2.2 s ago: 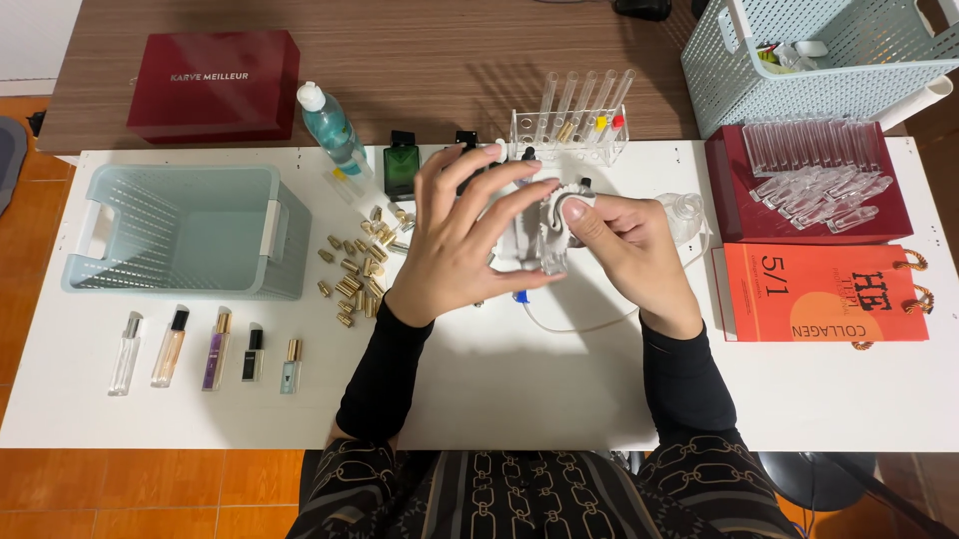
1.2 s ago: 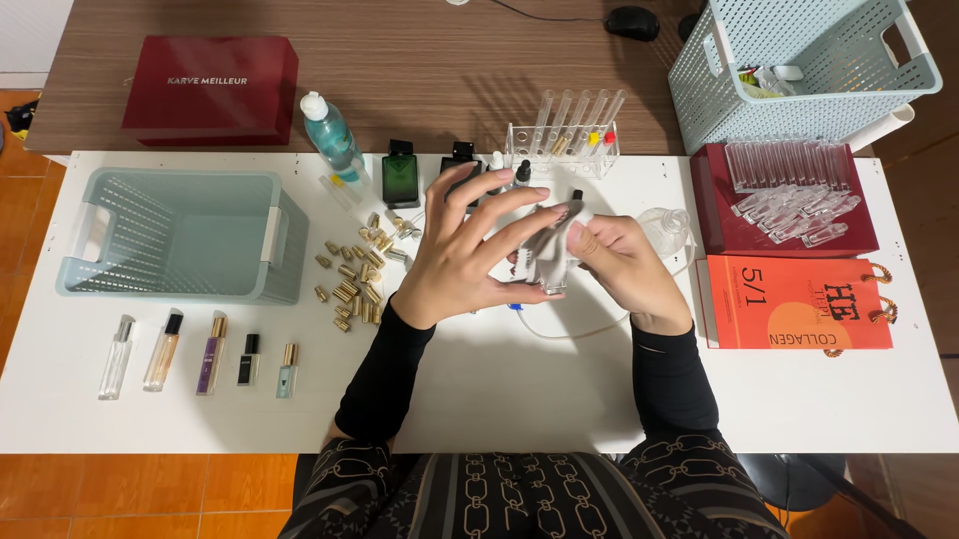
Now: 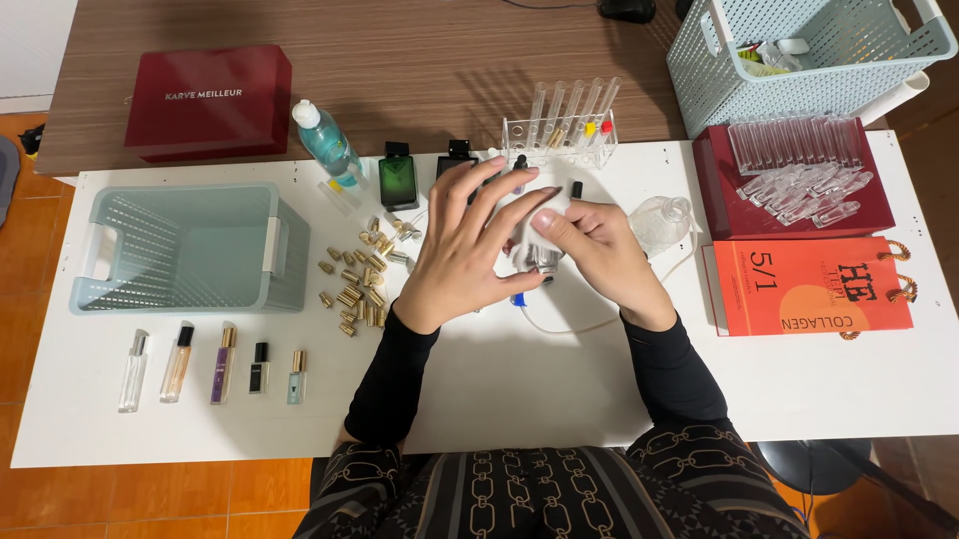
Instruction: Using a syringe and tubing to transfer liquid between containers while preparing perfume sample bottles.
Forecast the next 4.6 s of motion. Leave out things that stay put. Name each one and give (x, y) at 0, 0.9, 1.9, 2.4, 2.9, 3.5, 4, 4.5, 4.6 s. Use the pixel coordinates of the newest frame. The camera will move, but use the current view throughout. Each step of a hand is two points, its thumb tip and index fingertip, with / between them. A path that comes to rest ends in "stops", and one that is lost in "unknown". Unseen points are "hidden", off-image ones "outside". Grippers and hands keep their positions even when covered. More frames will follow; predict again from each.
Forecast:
clear glass sample bottle: (541, 246) (538, 237) (541, 240) (544, 243) (516, 198) (533, 208) (575, 240) (534, 251) (512, 250)
white and grey wiping cloth: (545, 225) (547, 211) (544, 221) (539, 226) (522, 210) (534, 235) (585, 240) (543, 260) (539, 274)
left hand: (543, 274)/(547, 194) (541, 264)/(537, 183) (543, 269)/(549, 192) (546, 271)/(543, 191) (530, 233)/(507, 165) (553, 269)/(534, 178) (569, 264)/(564, 220) (534, 232)/(527, 221) (509, 227)/(499, 216)
right hand: (543, 219)/(528, 231) (540, 223)/(533, 231) (542, 225)/(531, 230) (552, 215)/(531, 226) (520, 231)/(516, 214) (551, 241)/(518, 234) (604, 228)/(573, 245) (564, 256)/(531, 264) (557, 268)/(530, 274)

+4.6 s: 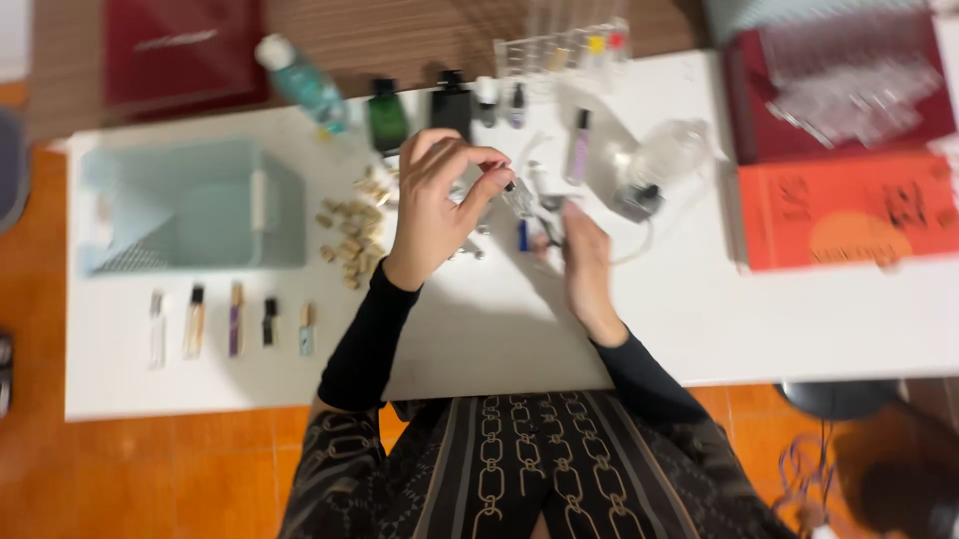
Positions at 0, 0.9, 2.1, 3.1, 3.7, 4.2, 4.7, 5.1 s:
clear glass sample bottle: (515, 195) (125, 193) (160, 192) (146, 201) hidden hidden hidden hidden
white and grey wiping cloth: (551, 217) (631, 286) (644, 299) (620, 274) (584, 277) (585, 270) (787, 212) (790, 247)
light blue plastic basket: (187, 205) (187, 205) (187, 205) (163, 222) (173, 221) (160, 233) (108, 267) (108, 267)
left hand: (510, 170)/(498, 157) (111, 192)/(105, 195) (191, 215)/(179, 211) (80, 267)/(53, 235) (88, 266)/(91, 248) (72, 255)/(42, 238) (321, 226)/(317, 204) (472, 224)/(481, 204)
right hand: (571, 210)/(542, 217) (720, 260)/(689, 261) (737, 275)/(698, 273) (722, 250)/(690, 253) (722, 246)/(688, 248) (726, 235)/(699, 230) (930, 209)/(895, 197) (838, 183)/(860, 163)

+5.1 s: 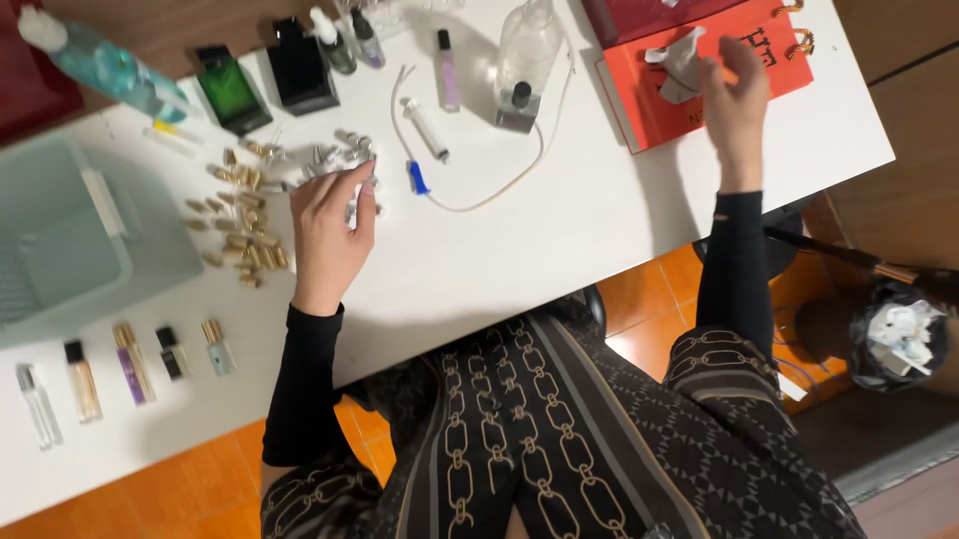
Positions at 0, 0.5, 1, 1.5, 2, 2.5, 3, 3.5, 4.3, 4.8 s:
plastic syringe: (426, 130) (426, 130) (426, 130) (449, 147) (434, 88) (546, 89) (515, 139) (501, 121) (477, 122) (461, 143)
clear tubing with blue clamp: (465, 208) (465, 208) (465, 208) (457, 240) (444, 235) (425, 215) (409, 224) (400, 225) (402, 226) (389, 207)
left hand: (368, 188)/(371, 163) (390, 103)/(378, 106) (384, 75)/(380, 56) (378, 160)/(379, 145) (357, 181)/(361, 161) (323, 175)/(324, 141) (301, 169)/(293, 149) (298, 165)/(282, 144) (303, 168)/(292, 144) (273, 161)/(289, 170)
right hand: (711, 59)/(725, 35) (659, 139)/(654, 130) (476, 210)/(462, 192) (435, 182)/(441, 158) (429, 144)/(404, 103) (465, 121)/(499, 86) (454, 187)/(456, 150) (437, 169)/(463, 135) (406, 170)/(378, 126) (391, 192)/(375, 152)

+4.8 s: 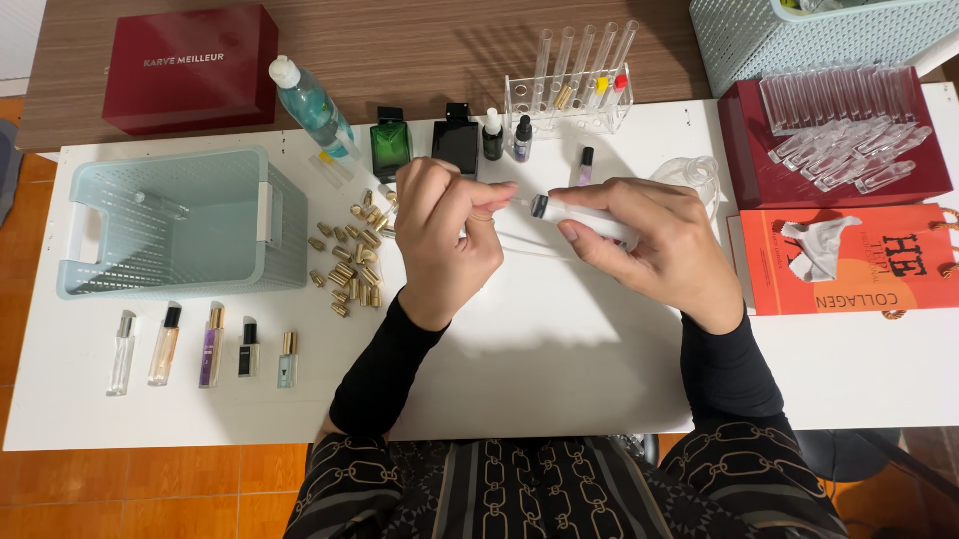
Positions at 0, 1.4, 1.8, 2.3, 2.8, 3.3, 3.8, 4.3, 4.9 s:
plastic syringe: (592, 220) (816, 157) (825, 156) (565, 207) (501, 198) (517, 218) (534, 222) (529, 222) (587, 189)
clear tubing with blue clamp: (532, 249) (569, 237) (569, 240) (446, 206) (412, 216) (557, 204) (559, 203) (560, 195) (475, 132)
left hand: (483, 185)/(500, 193) (529, 196)/(548, 192) (538, 219)/(559, 159) (518, 192)/(558, 165) (447, 183)/(504, 184) (441, 162)/(492, 191) (463, 149)/(506, 180) (459, 150)/(503, 175) (508, 146)/(549, 130)
right hand: (564, 232)/(564, 199) (815, 163)/(812, 142) (837, 150)/(831, 125) (554, 235)/(563, 165) (537, 241)/(554, 237) (546, 264)/(557, 254) (566, 290)/(581, 286) (565, 289)/(576, 288) (566, 215)/(571, 162)

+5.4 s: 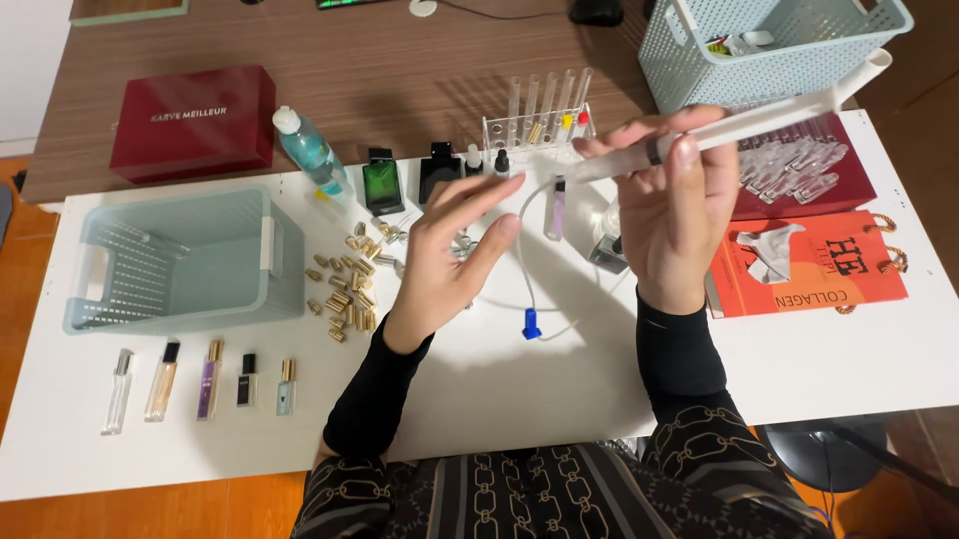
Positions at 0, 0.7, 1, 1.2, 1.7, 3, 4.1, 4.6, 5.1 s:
plastic syringe: (719, 132) (643, 176) (649, 186) (645, 185) (654, 193) (501, 235) (505, 223) (505, 218) (510, 225)
clear tubing with blue clamp: (547, 335) (532, 351) (519, 337) (521, 341) (555, 343) (467, 206) (460, 203) (457, 198) (459, 216)
left hand: (516, 220)/(518, 177) (531, 239)/(531, 230) (528, 240)/(529, 229) (529, 242)/(537, 239) (529, 247)/(539, 260) (278, 151)/(307, 132) (444, 194)/(443, 155) (439, 190)/(442, 164) (447, 211)/(448, 200)
right hand: (693, 147)/(672, 133) (650, 176)/(628, 189) (807, 190)/(655, 232) (786, 167)/(658, 223) (803, 153)/(667, 237) (482, 286)/(482, 219) (482, 257)/(474, 206) (478, 240)/(477, 206) (483, 245)/(483, 216)

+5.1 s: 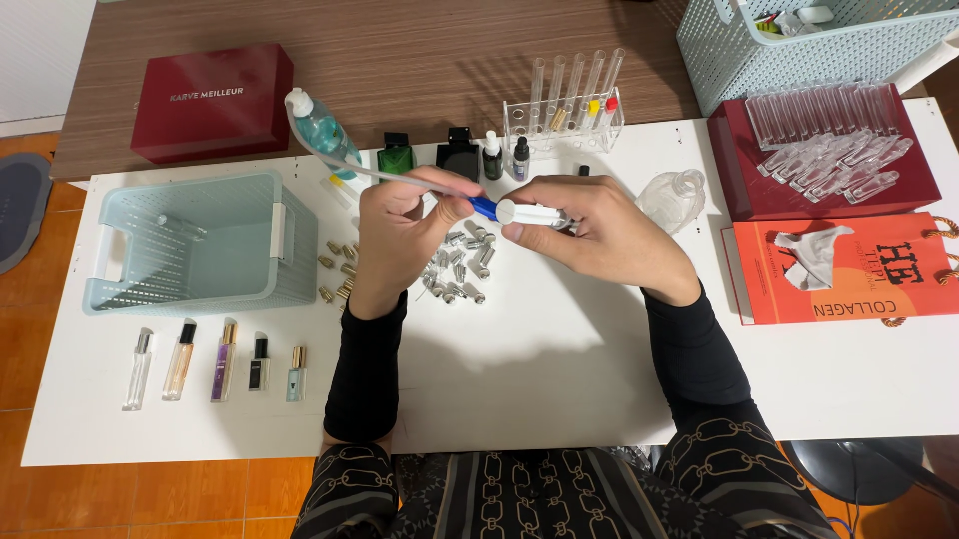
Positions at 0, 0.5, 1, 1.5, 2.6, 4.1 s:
plastic syringe: (539, 216) (545, 221) (813, 143) (873, 142) (800, 124) outside
clear tubing with blue clamp: (485, 208) (497, 227) (585, 317) (565, 293) (580, 306) (580, 306)
left hand: (473, 200)/(474, 188) (496, 225)/(496, 225) (544, 264)/(562, 253) (550, 249)/(558, 224) (295, 211)/(392, 258) (274, 235)/(374, 269)
right hand: (510, 237)/(511, 205) (509, 249)/(511, 236) (769, 145)/(784, 143) outside/(872, 194) (932, 99)/(827, 168) outside

